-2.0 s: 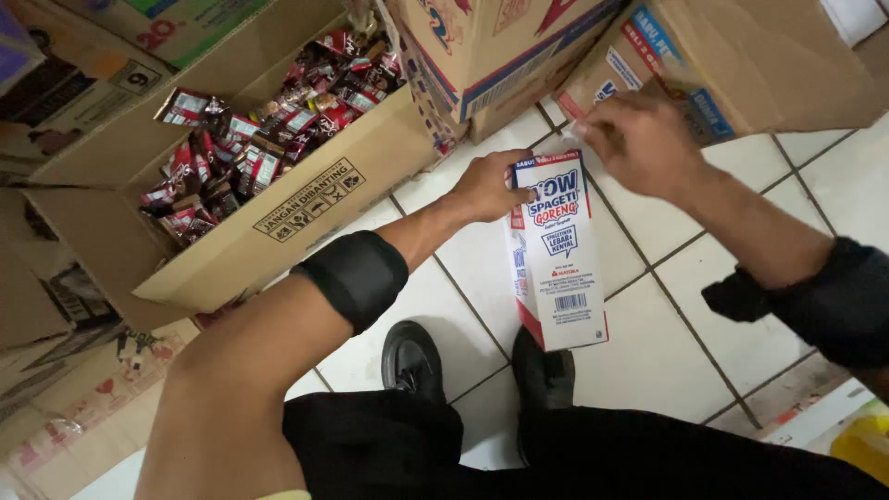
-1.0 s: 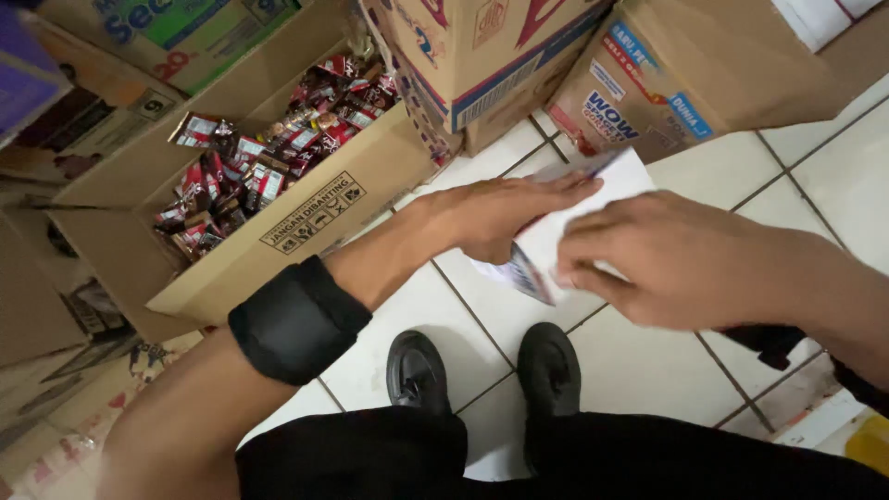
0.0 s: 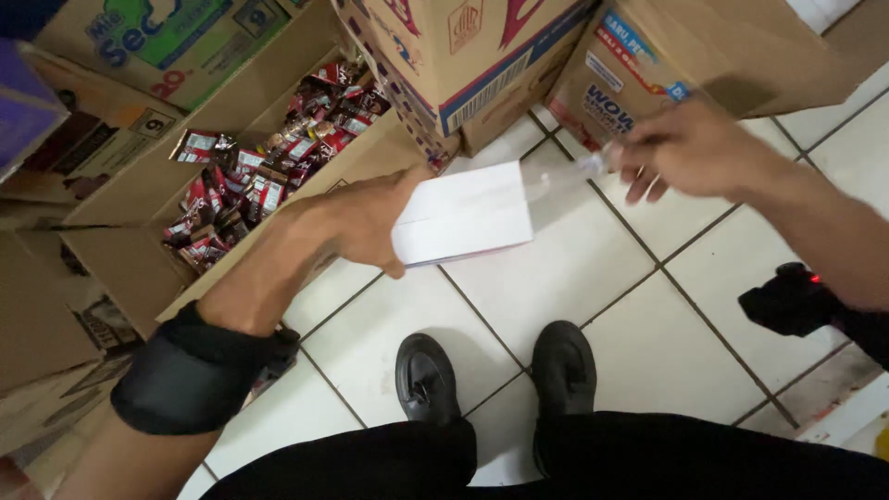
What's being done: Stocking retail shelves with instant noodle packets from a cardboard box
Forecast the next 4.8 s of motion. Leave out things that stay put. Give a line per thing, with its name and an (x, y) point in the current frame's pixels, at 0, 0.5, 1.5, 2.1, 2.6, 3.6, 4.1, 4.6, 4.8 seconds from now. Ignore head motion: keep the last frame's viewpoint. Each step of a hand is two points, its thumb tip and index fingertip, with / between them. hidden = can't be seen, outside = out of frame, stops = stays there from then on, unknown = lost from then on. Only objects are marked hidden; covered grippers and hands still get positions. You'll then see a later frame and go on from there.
small white Wow Spageti carton: (461, 215) (461, 225) (452, 234) (435, 243) (432, 244) (407, 265) (412, 265) stops
strip of clear tape: (572, 172) (563, 205) (526, 223) (608, 221) (579, 219) hidden hidden hidden hidden
left hand: (398, 276)/(430, 189) (382, 279)/(421, 167) (445, 292)/(469, 192) (421, 299)/(457, 202) (416, 297)/(451, 201) (421, 277)/(450, 224) (426, 259)/(412, 221) (396, 213)/(395, 221) (389, 205)/(397, 204)
right hand: (613, 143)/(617, 162) (639, 141)/(648, 167) (544, 230)/(558, 223) (672, 208)/(685, 202) (617, 211)/(618, 205) (497, 240)/(491, 214) (469, 287)/(443, 233) (477, 277)/(432, 249) (493, 264)/(473, 259)

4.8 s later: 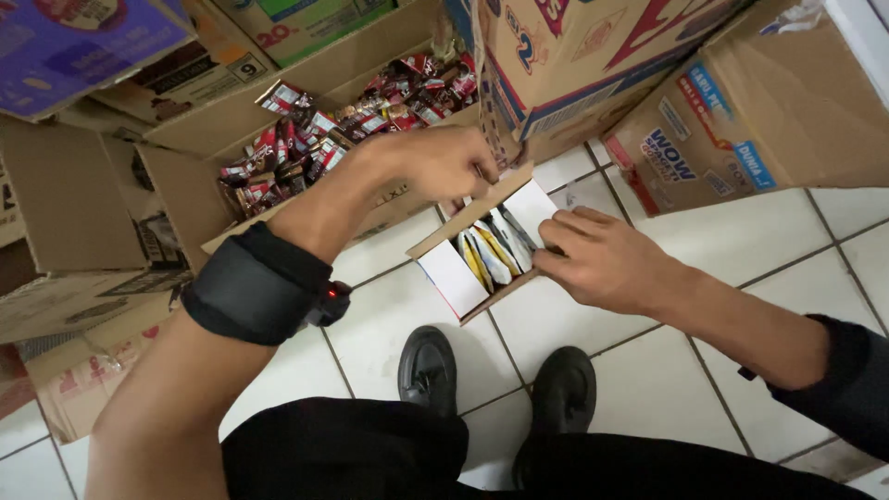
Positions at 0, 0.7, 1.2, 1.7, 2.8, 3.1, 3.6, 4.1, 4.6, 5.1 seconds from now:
small white Wow Spageti carton: (489, 250) (511, 259) (531, 257) (521, 245) (518, 253) (520, 254) (521, 252) (524, 253) (526, 244) (516, 238)
left hand: (484, 192)/(486, 195) (499, 202)/(505, 204) (493, 268)/(486, 269) (472, 281)/(486, 287) (460, 313)/(526, 281) (466, 297)/(537, 306) (462, 294)/(547, 314) (473, 278)/(548, 307) (452, 339)/(550, 293) (451, 323)/(522, 290)
right hand: (561, 271)/(547, 261) (566, 306)/(578, 290) (572, 286)/(545, 260) (597, 235)/(590, 229) (539, 252)/(547, 228) (511, 256)/(556, 216) (529, 234)/(535, 217) (542, 232)/(538, 219) (538, 226)/(536, 210) (526, 228)/(512, 211)

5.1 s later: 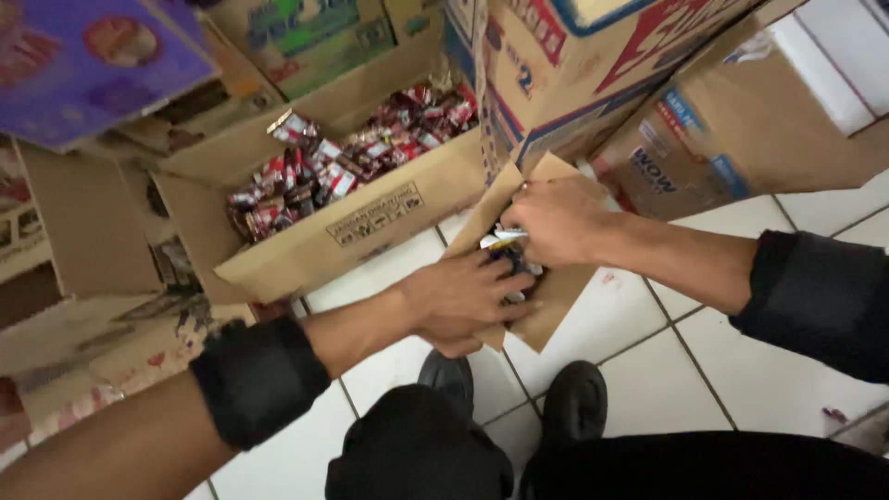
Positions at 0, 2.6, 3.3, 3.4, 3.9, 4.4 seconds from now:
small white Wow Spageti carton: (528, 257) (561, 231) stops
first bunch of Wow Spageti packets: hidden (418, 165) (382, 163) (383, 166) (376, 158) (338, 99)
second bunch of Wow Spageti packets: hidden (502, 264) (525, 261) (532, 260) (571, 263) (821, 178)
left hand: (471, 342)/(537, 306) (418, 212)/(439, 113) (388, 192)/(410, 126) (390, 188)/(412, 122) (379, 161)/(397, 89) (350, 97)/(353, 19)
right hand: (537, 247)/(522, 232) (608, 9)/(604, 25) (551, 272)/(530, 240) (561, 271)/(549, 253) (638, 255)/(603, 229) (832, 185)/(787, 119)

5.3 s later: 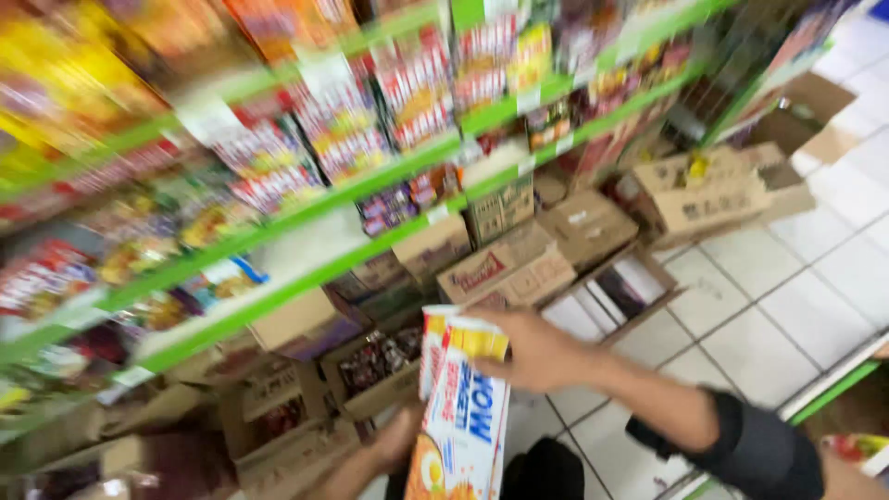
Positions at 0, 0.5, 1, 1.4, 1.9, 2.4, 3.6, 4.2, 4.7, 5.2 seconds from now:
first bunch of Wow Spageti packets: (458, 417) (456, 425) (462, 423) (475, 418) (490, 433) (467, 360) (789, 94) (825, 93) (801, 129) (756, 121)
second bunch of Wow Spageti packets: (458, 410) (455, 422) (458, 427) (473, 423) (490, 447) (469, 361) (813, 77) (836, 85) (814, 120) (768, 113)
single Wow Spageti Goreng packet: (458, 417) (443, 425) (439, 423) (455, 429) (482, 419) (413, 354) (751, 91) (789, 87) (797, 27) outside
left hand: (444, 399)/(467, 407) (401, 391)/(464, 391) (437, 452)/(482, 442) (454, 475)/(483, 387) (503, 403)/(531, 376) (417, 356)/(476, 366) (692, 115)/(704, 126) (706, 98)/(729, 89) (720, 83)/(730, 75) (724, 88)/(697, 92)
right hand: (478, 365)/(463, 316) (459, 375)/(454, 330) (508, 308)/(518, 223) (530, 409)/(513, 348) (575, 351)/(470, 358) (662, 313)/(606, 278) (875, 35)/(873, 34) (885, 63)/(817, 40) (840, 11)/(753, 8) outside

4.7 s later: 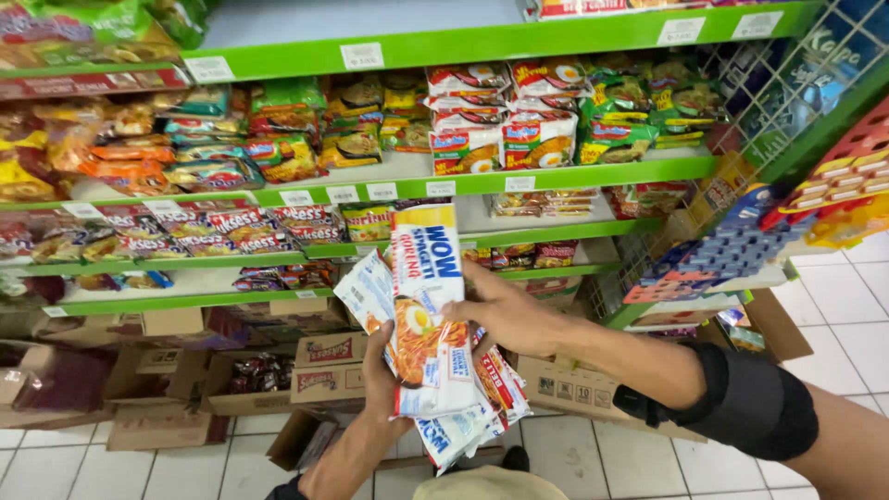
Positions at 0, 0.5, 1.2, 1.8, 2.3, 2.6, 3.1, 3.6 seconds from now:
first bunch of Wow Spageti packets: (444, 375) (421, 353) (471, 267) (454, 244) (437, 249) (430, 251) (409, 217) (451, 173)
second bunch of Wow Spageti packets: (444, 375) (421, 353) (471, 267) (454, 244) (437, 249) (430, 251) (409, 217) (451, 173)
single Wow Spageti Goreng packet: (431, 308) (545, 215) (636, 25) outside outside outside hidden hidden
left hand: (384, 320)/(436, 305) (375, 327)/(417, 306) (426, 254)/(446, 232) (423, 241)/(426, 222) unknown
right hand: (445, 315)/(429, 274) (562, 222)/(556, 206) (659, 61)/outside outside outside outside outside (598, 20)/(601, 14)

